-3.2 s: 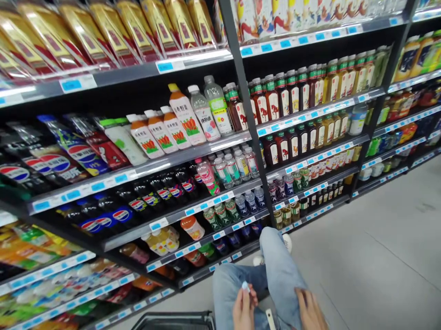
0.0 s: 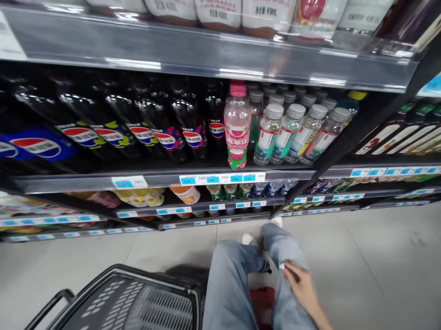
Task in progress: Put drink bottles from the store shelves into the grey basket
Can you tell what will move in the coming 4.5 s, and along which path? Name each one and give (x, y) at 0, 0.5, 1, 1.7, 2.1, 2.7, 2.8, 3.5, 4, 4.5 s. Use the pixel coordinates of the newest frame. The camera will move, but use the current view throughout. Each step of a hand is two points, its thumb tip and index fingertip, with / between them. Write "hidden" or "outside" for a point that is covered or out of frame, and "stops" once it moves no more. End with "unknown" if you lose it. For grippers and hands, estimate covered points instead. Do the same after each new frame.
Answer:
black Pepsi bottle with pink label: (163, 134) (163, 134) (163, 134) (163, 134) (163, 134) (163, 134) (163, 134) (165, 145) (122, 225) (160, 320)
right hand: (282, 268)/(278, 267) (287, 286)/(281, 282) (278, 284)/(271, 275) (293, 266)/(282, 255) (298, 266)/(285, 256) (287, 268)/(277, 257) (287, 269)/(277, 258) (288, 270)/(279, 257) (294, 271)/(285, 259) (293, 283)/(290, 270)

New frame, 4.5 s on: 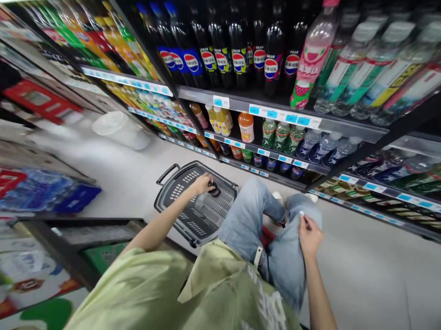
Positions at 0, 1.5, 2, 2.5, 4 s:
black Pepsi bottle with pink label: (213, 189) (229, 193) (228, 200) stops
black Pepsi bottle with pink label: (273, 59) (273, 59) (273, 59) (268, 62) (259, 183)
left hand: (213, 187)/(211, 184) (234, 195)/(232, 193) (244, 103)/(247, 96) (276, 28)/(281, 15) (269, 174)/(266, 177)

